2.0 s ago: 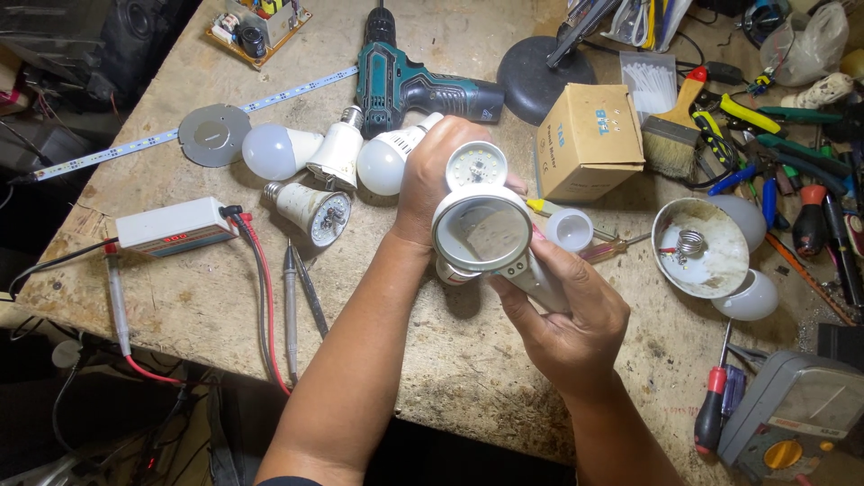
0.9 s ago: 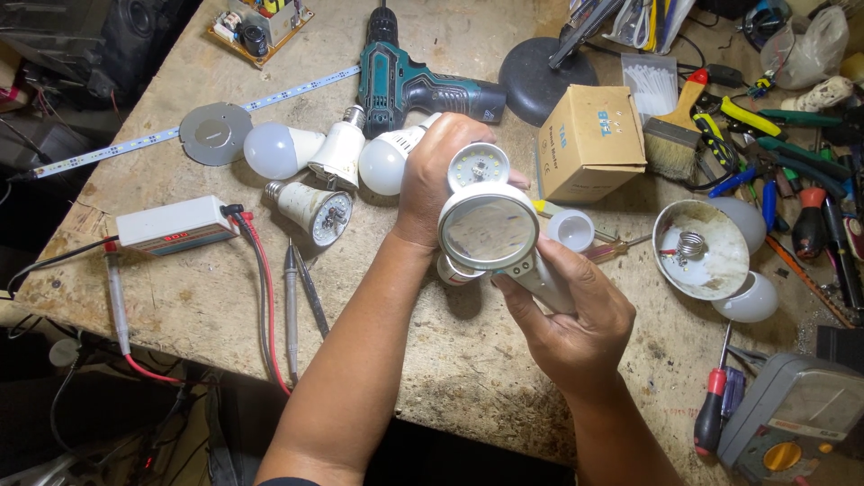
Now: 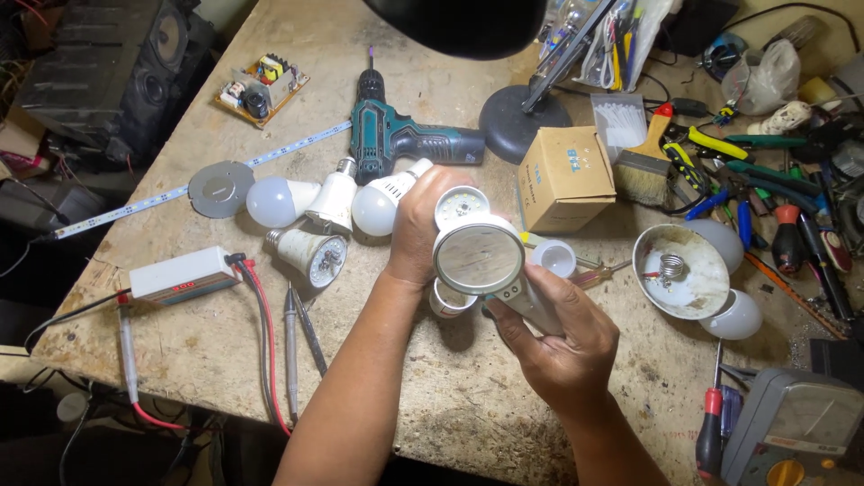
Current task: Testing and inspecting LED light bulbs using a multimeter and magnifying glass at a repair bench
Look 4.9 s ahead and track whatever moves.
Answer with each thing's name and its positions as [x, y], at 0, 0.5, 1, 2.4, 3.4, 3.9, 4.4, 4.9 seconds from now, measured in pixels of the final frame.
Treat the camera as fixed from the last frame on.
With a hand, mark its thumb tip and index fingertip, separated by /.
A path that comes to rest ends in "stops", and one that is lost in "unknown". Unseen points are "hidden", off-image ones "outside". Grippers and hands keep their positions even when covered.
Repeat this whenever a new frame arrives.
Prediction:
white LED bulb with exposed circuit board: [462, 208] [461, 207] [466, 201] [466, 201] [470, 199] [462, 195] [453, 192] [464, 197]
white handheld magnifying glass: [497, 275] [499, 273] [506, 272] [513, 263] [484, 359] [486, 367] stops
left hand: [489, 202]/[473, 192] [477, 198]/[474, 195] [481, 200]/[471, 192] [478, 198]/[472, 194] [516, 218]/[479, 174] [509, 206]/[471, 174] [502, 200]/[467, 170] [510, 216]/[476, 175]
right hand: [494, 305]/[530, 270] [499, 301]/[532, 264] [505, 298]/[541, 262] [514, 294]/[553, 258] [501, 377]/[501, 338] [536, 311]/[535, 310] [609, 292]/[594, 277] [591, 303]/[581, 288]

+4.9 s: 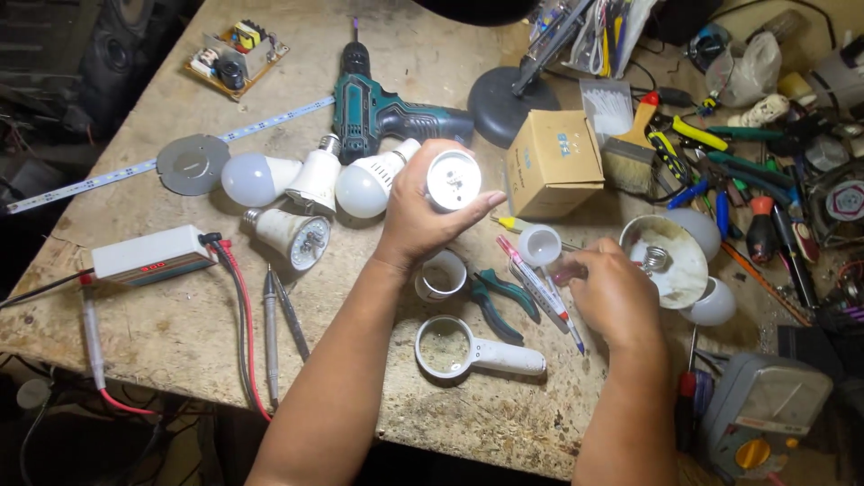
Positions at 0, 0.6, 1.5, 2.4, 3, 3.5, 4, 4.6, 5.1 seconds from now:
white LED bulb with exposed circuit board: [454, 180] [452, 176] [479, 209] [480, 219] stops
screwdriver with translucent pink and yellow handle: [562, 275] [595, 239] [547, 315] [543, 292] stops
left hand: [500, 200]/[466, 157] [495, 194]/[465, 161] [517, 228]/[494, 181] [509, 238]/[501, 198] stops
right hand: [575, 289]/[565, 275] [578, 244]/[595, 227] [507, 266]/[526, 276] [494, 248]/[508, 259] stops

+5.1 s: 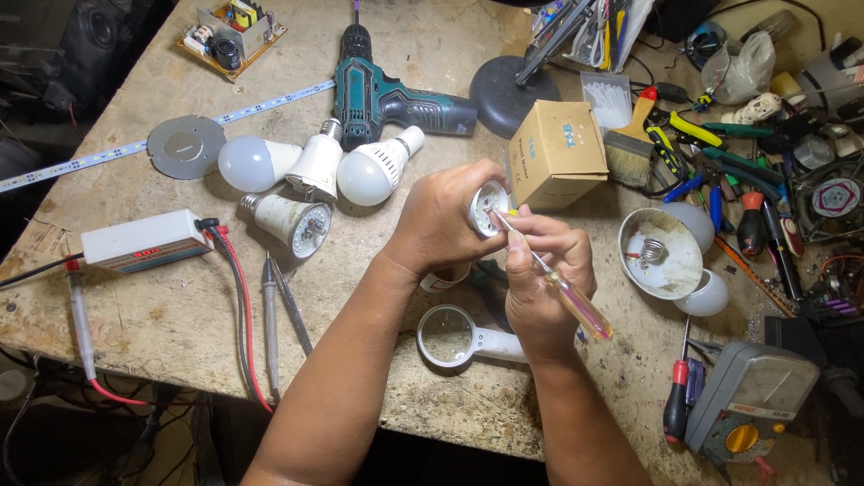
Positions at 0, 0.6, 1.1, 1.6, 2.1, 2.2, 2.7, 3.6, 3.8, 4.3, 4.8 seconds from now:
white LED bulb with exposed circuit board: [487, 208] [487, 207] [489, 206] [477, 191] [486, 201] stops
screwdriver with translucent pink and yellow handle: [552, 275] [554, 273] [561, 278] [559, 287] [547, 274] [546, 273] [543, 270] [539, 277] [534, 279] [537, 273] [540, 272]
left hand: [511, 226]/[507, 187] [512, 222]/[508, 185] [516, 219]/[513, 182] [519, 214]/[504, 169] [518, 225]/[508, 179] [519, 225]/[507, 177] [517, 223]/[506, 177] stops
right hand: [506, 234]/[520, 245] [509, 236]/[525, 246] [521, 237]/[536, 242] [522, 249]/[536, 248] [505, 238]/[518, 245] [505, 237]/[518, 243] stops

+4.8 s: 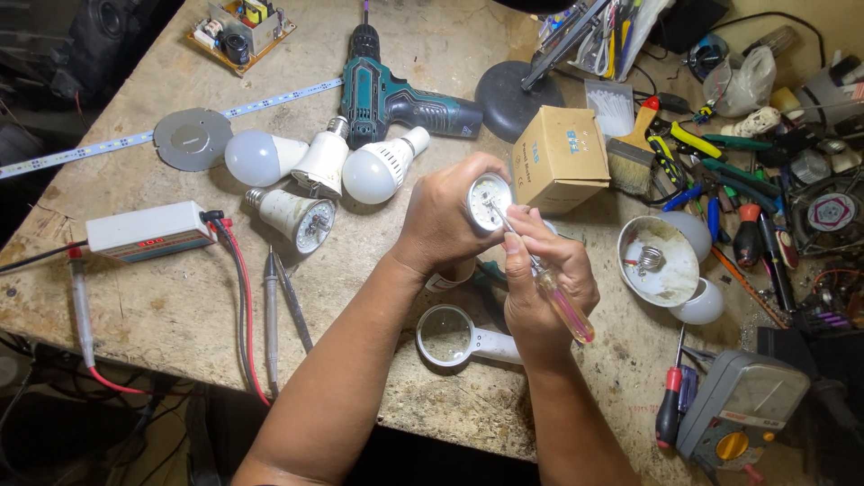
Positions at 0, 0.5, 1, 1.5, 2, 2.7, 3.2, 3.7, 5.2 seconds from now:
white LED bulb with exposed circuit board: [489, 203] [488, 202] [487, 205] [482, 207] [485, 211] [484, 207] [444, 163] [435, 139] [479, 168]
white handheld magnifying glass: [468, 340] [468, 340] [468, 340] [468, 340] [468, 340] [468, 340] [468, 340] [468, 340] [556, 211]
screwdriver with translucent pink and yellow handle: [543, 275] [543, 276] [542, 275] [546, 268] [567, 263] [569, 260] [632, 247] [584, 270] hidden
left hand: [528, 225]/[507, 176] [528, 224]/[507, 176] [519, 224]/[508, 178] [516, 212]/[504, 180] [522, 220]/[508, 185] [528, 221]/[509, 186] [499, 175]/[440, 135] [483, 157]/[434, 100] [512, 202]/[488, 115]
right hand: [503, 236]/[516, 243] [505, 236]/[516, 241] [509, 239]/[517, 252] [519, 236]/[528, 260] [540, 234]/[546, 249] [546, 231]/[549, 238] [602, 212]/[583, 243] [574, 290]/[588, 275] [550, 245]/[567, 217]

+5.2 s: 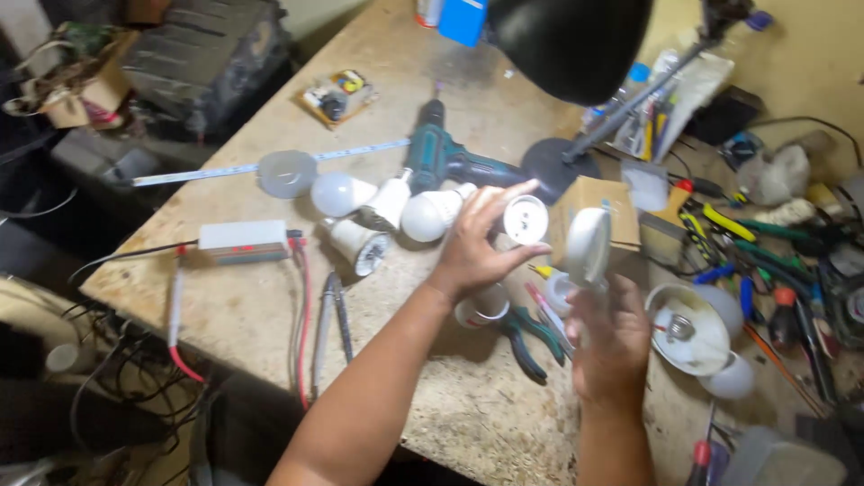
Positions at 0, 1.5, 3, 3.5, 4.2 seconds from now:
white handheld magnifying glass: [589, 267] [546, 285] stops
right hand: [581, 298]/[598, 274] [526, 310]/[563, 283] stops

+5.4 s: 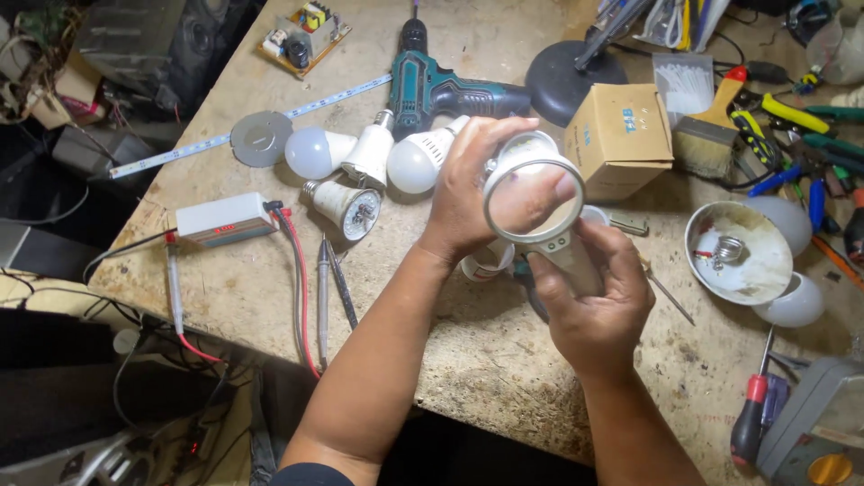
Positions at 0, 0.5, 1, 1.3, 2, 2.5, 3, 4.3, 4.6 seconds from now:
white LED bulb with exposed circuit board: [524, 151] [538, 155] [539, 165] [533, 168] [525, 164] [527, 163] [526, 161] stops
white handheld magnifying glass: [548, 228] [549, 222] [561, 217] [562, 217] [564, 217] [558, 220] stops
left hand: [559, 191]/[531, 116] [567, 198]/[542, 120] [578, 205]/[548, 121] [576, 207]/[545, 124] [569, 202]/[533, 118] stops
right hand: [533, 258]/[576, 225] [545, 255]/[584, 223] [554, 249]/[591, 217] [547, 247]/[584, 217] [543, 249]/[584, 219] [546, 254]/[582, 223] [545, 254]/[583, 222] [542, 254]/[581, 224] [536, 254]/[576, 224]

